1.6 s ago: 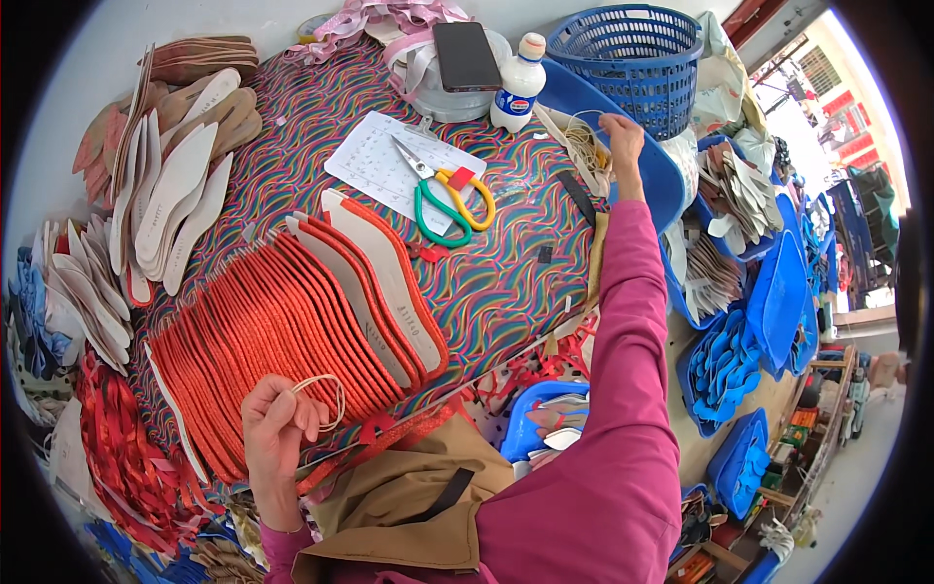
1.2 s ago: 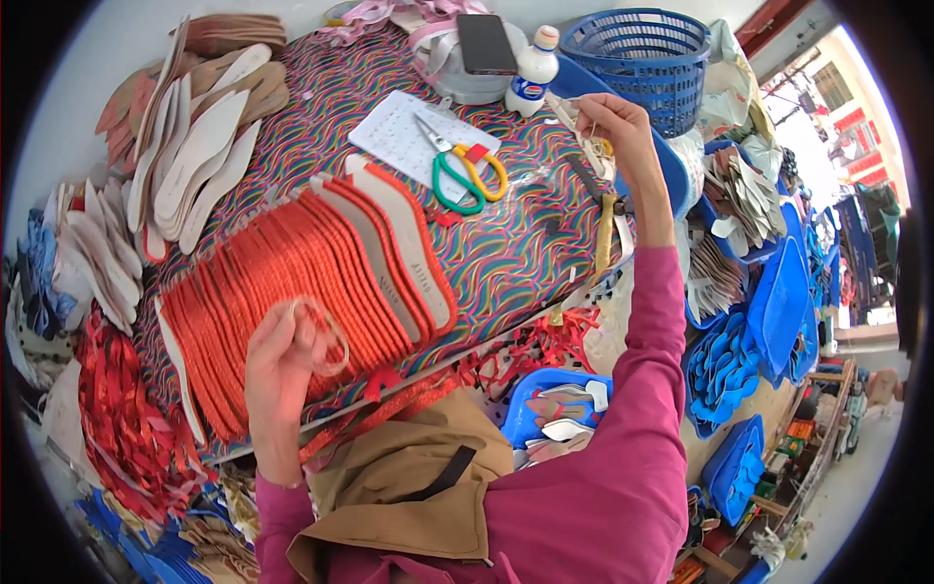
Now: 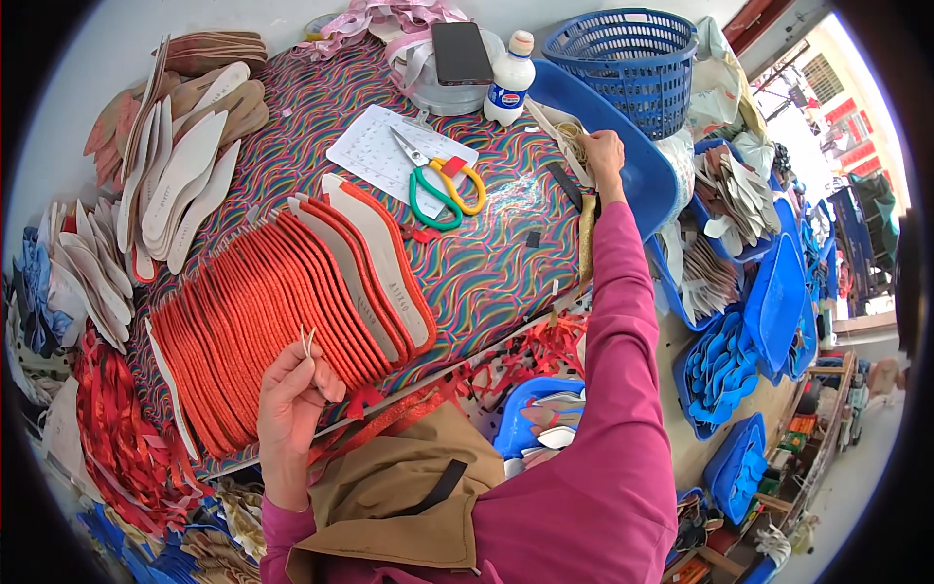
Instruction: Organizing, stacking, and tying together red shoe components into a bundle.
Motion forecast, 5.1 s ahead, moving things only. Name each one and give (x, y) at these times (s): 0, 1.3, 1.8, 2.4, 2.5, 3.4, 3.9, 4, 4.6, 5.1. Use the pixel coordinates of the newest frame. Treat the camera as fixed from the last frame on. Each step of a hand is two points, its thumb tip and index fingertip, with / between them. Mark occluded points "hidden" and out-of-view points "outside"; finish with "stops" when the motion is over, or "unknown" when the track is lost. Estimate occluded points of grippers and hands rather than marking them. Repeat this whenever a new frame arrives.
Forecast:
cream rubber band: (308, 343) (332, 336) (287, 415) (232, 436) (237, 453) (232, 449) (278, 407) (292, 405) (300, 417) (293, 403)
left hand: (308, 362)/(317, 349) (336, 354)/(347, 351) (268, 443)/(276, 447) (196, 466)/(184, 458) (200, 448)/(182, 439) (207, 434)/(189, 397) (219, 434)/(200, 402) (217, 439)/(195, 405) (228, 462)/(195, 406) (220, 463)/(196, 407)
right hand: (585, 139)/(590, 146) (365, 333)/(356, 326) (319, 417)/(280, 378) (276, 373)/(270, 371) (258, 439)/(244, 438) (258, 463)/(241, 463) (352, 363)/(325, 338) (410, 329)/(389, 291) (417, 350)/(392, 316) (422, 310)/(402, 295)

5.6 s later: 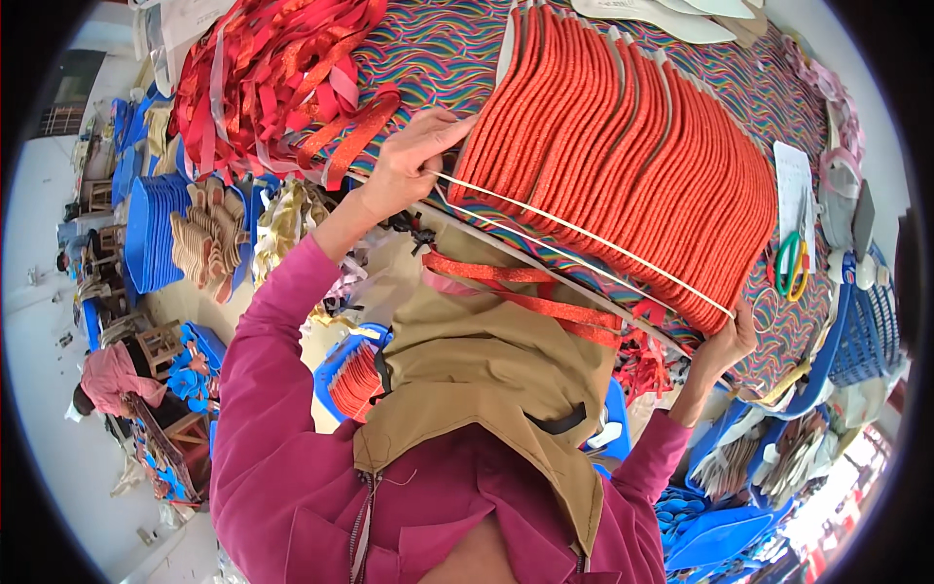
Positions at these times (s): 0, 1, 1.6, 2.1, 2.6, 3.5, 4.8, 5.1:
stack of red-edged insoles: (620, 168) (615, 158) (598, 193) (605, 194) (612, 181) (618, 185) stops
cream rubber band: (591, 237) (588, 243) (564, 296) (602, 208) (622, 178) (621, 166) (628, 176) (627, 175)
left hand: (436, 157)/(478, 117) (443, 176)/(487, 124) (451, 190)/(478, 156) (446, 147)/(472, 116) (481, 105)/(502, 94) (532, 170)/(503, 68) (623, 90)/(648, 100) (644, 89)/(693, 106)
right hand: (726, 305)/(726, 288) (727, 304)/(728, 283) (720, 322)/(726, 309) (740, 287)/(758, 263) (749, 245)/(756, 221) (730, 241)/(732, 231) (701, 196)/(733, 166) (697, 194)/(732, 166)

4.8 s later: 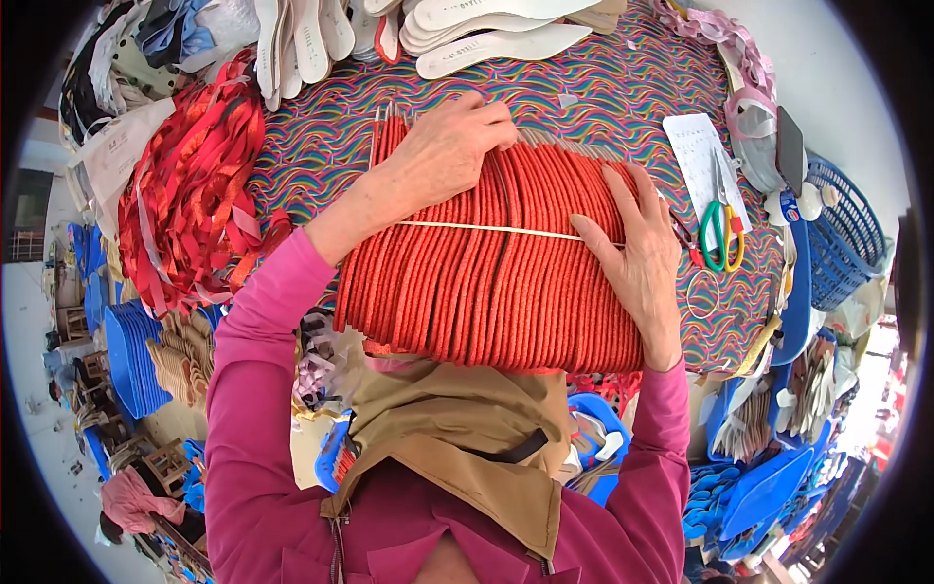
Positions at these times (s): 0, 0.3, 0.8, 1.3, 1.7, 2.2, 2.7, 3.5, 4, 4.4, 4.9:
stack of red-edged insoles: (499, 248) (495, 247) (488, 248) (492, 250) (494, 251) (494, 251) (502, 250) (497, 246) (511, 192) (511, 181) (499, 234)
cream rubber band: (499, 229) (495, 230) (484, 230) (486, 230) (485, 231) (483, 233) (500, 234) (501, 228) (512, 269) (511, 269) (485, 323)
left hand: (471, 145)/(500, 145) (488, 138)/(542, 132) (415, 140)/(459, 129) (426, 136)/(447, 139) (422, 139)/(448, 137) (429, 136)/(461, 129) (459, 149)/(458, 109) (391, 244)/(375, 203) (378, 262)/(309, 138) (355, 262)/(324, 118) (399, 240)/(367, 107)
right hand: (578, 219)/(606, 172) (572, 220)/(605, 174) (580, 220)/(609, 172) (581, 220)/(610, 172) (581, 219)/(608, 172) (582, 218)/(609, 170) (612, 193)/(629, 156) (608, 268)/(614, 243) (641, 301)/(693, 236) (668, 283)/(715, 193) (662, 313)/(661, 185)

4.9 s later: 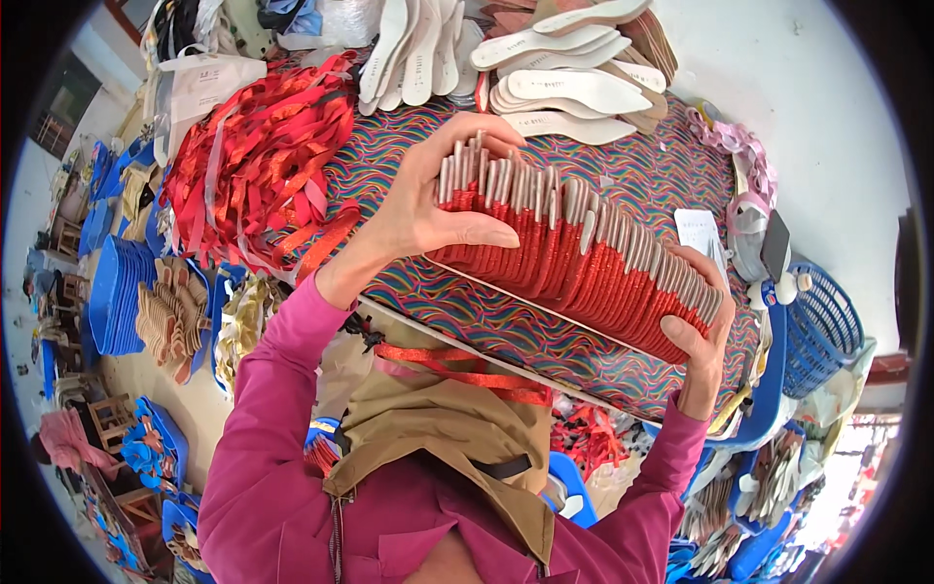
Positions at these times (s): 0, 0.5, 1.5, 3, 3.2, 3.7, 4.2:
stack of red-edged insoles: (572, 248) (578, 267) (553, 312) (558, 249) (557, 257) (556, 256) (561, 203)
cream rubber band: (547, 310) (556, 319) (567, 282) (570, 251) (569, 249) (576, 267) (594, 238)
left hand: (507, 235)/(512, 142) (497, 245)/(492, 152) (410, 279)/(399, 207) (439, 260)/(466, 247) (436, 267)/(467, 256) (448, 291)/(469, 273) (476, 290)/(478, 241)
right hand: (663, 327)/(671, 245) (640, 358)/(659, 274) (658, 428)/(628, 373) (679, 309)/(652, 282) (679, 310)/(651, 281) (694, 301)/(677, 287) (727, 267)/(690, 252)

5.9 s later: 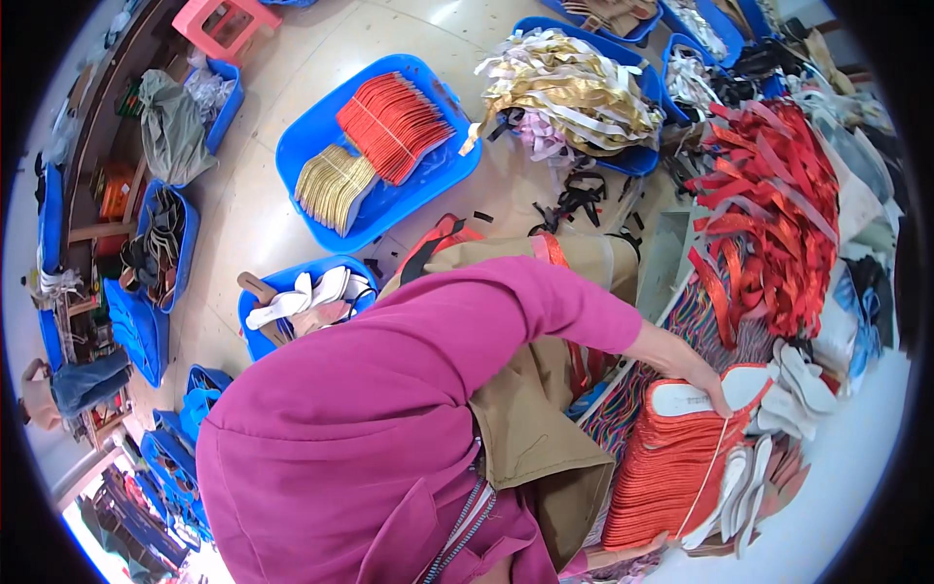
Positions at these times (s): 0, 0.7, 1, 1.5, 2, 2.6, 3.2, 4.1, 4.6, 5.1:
stack of red-edged insoles: (679, 460) (660, 473) (660, 473) (690, 430) stops
cream rubber band: (705, 474) (688, 477) (688, 475) hidden hidden hidden hidden hidden hidden (683, 480)
left hand: (720, 419)/(709, 430) (690, 436)/(682, 412) (669, 440)/(681, 411) (462, 160)/(471, 152) (329, 186)/(322, 181) (333, 183)/(319, 169) (329, 184)/(321, 170) (343, 188)/(316, 166) (387, 225)/(382, 218) (446, 101)/(454, 89)
right hand: (668, 538)/(668, 520) (651, 527)/(660, 525) (673, 524)/(677, 523) (523, 146)/(513, 140) (348, 188)/(346, 190) (376, 207)/(380, 212) (370, 186)/(374, 191) (366, 190)/(378, 191) (443, 74)/(441, 72) (662, 383)/(665, 364)

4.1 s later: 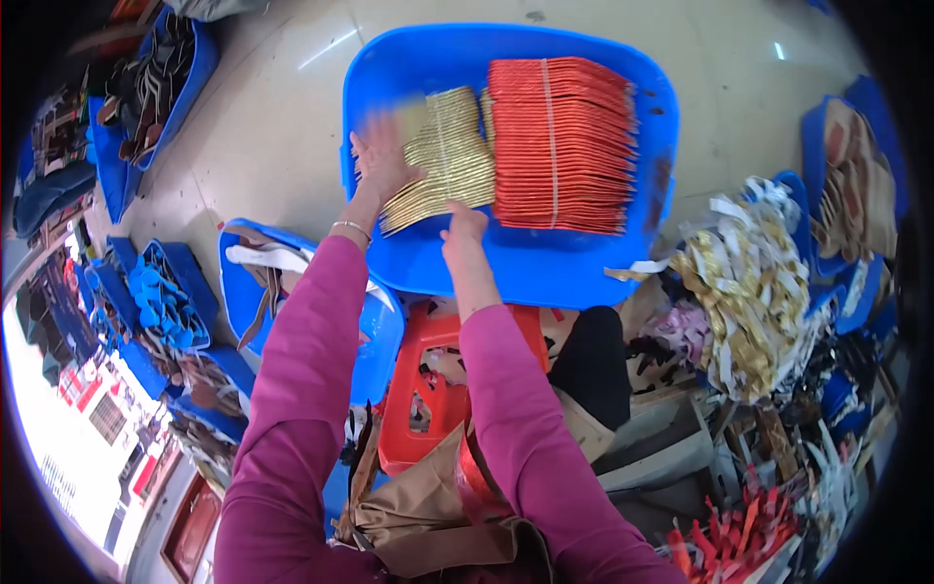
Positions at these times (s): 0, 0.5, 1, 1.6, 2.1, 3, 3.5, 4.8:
cream rubber band: hidden hidden outside outside outside outside outside (583, 574)
left hand: (416, 166)/(393, 109) (453, 316)/(451, 287) (653, 525)/(679, 505) outside outside outside outside outside
right hand: (448, 199)/(463, 199) (712, 418)/(718, 381) outside outside outside outside outside/(605, 583) outside/(666, 567)

